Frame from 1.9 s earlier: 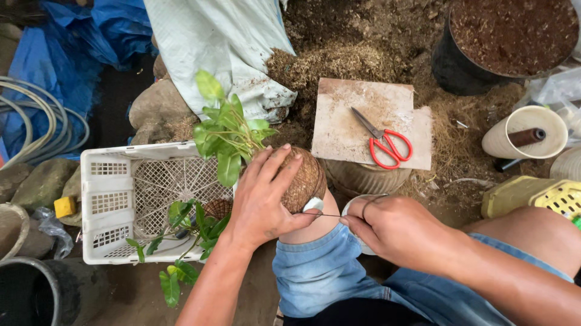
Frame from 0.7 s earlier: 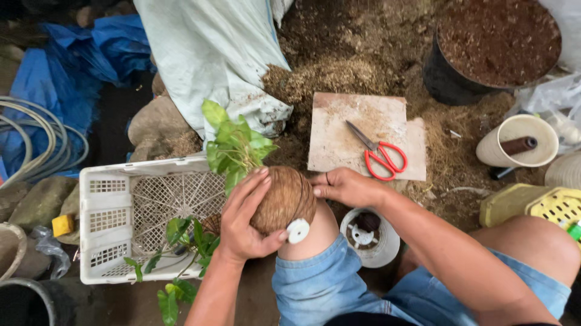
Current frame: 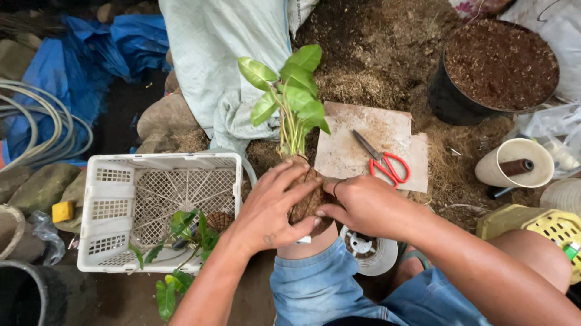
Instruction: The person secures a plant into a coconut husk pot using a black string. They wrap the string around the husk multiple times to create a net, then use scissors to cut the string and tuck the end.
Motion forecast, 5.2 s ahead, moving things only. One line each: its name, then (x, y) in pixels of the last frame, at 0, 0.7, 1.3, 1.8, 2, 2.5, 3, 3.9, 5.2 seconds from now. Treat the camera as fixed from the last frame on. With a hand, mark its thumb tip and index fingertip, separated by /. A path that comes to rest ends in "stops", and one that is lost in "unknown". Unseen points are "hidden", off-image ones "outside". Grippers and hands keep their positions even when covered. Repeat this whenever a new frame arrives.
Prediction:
leafy plant in coconut husk pot: (304, 199) (304, 206) (309, 210) (304, 217) (298, 223) (306, 199) (296, 206) (300, 210) (283, 203)
black string: (327, 188) (359, 189) (339, 177) (316, 189) (316, 193) (311, 184) (316, 194) (288, 208) (310, 201)
left hand: (314, 220)/(315, 179) (307, 235)/(314, 197) (313, 244)/(318, 207) (296, 251)/(298, 207) (262, 237)/(261, 193) (258, 170)/(269, 158) (314, 213)/(287, 165) (303, 226)/(290, 170) (272, 185)/(272, 169)
right hand: (322, 209)/(333, 196) (380, 198)/(370, 192) (355, 175)/(355, 174) (322, 192)/(314, 190) (318, 200)/(316, 200) (316, 189)/(331, 183) (335, 199)/(373, 201) (333, 193)/(323, 181) (311, 200)/(323, 213)

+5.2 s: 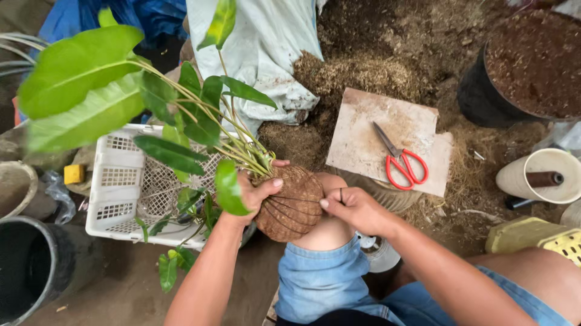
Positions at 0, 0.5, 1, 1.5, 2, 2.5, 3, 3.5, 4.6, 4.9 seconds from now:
leafy plant in coconut husk pot: (290, 203) (307, 187) (300, 194) (304, 198) (302, 201) (310, 199) (313, 202) (315, 202) (311, 213) (316, 210)
black string: (318, 202) (318, 186) (332, 212) (326, 214) (321, 216) (332, 201) (357, 226) (341, 207) (335, 200) (349, 229)
left hand: (280, 183)/(280, 165) (278, 166)/(276, 166) (303, 222)/(303, 174) (302, 226)/(298, 181) (296, 225)/(280, 176) (321, 219)/(308, 177) (321, 235)/(306, 180) (316, 230)/(304, 182) (318, 231)/(322, 185) (317, 231)/(325, 189)
right hand: (319, 201)/(330, 216) (323, 187)/(335, 205) (340, 215)/(356, 226) (332, 217)/(342, 231) (321, 213)/(321, 185) (330, 218)/(337, 188) (370, 231)/(387, 235) (349, 208)/(354, 211) (334, 228)/(334, 203) (407, 230)/(382, 191)

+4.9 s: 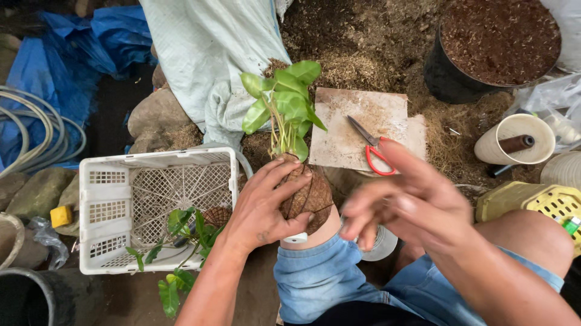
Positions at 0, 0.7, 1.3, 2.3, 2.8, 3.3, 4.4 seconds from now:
leafy plant in coconut husk pot: (301, 198) (305, 202) (305, 204) (291, 201) (292, 211) (297, 210) (293, 203)
black string: (325, 207) (348, 195) (320, 178) (310, 183) (323, 194) (323, 185) (285, 197)
left hand: (306, 218)/(307, 176) (311, 231)/(310, 187) (309, 233)/(309, 187) (294, 214)/(258, 165) (305, 236)/(266, 175) (309, 240)/(269, 178) (304, 216)/(264, 162)
right hand: (378, 200)/(350, 167) (368, 204)/(373, 200) (323, 179)/(326, 179) (304, 206)/(326, 197) (338, 194)/(351, 185) (334, 180)/(342, 179) (311, 192)/(314, 195)

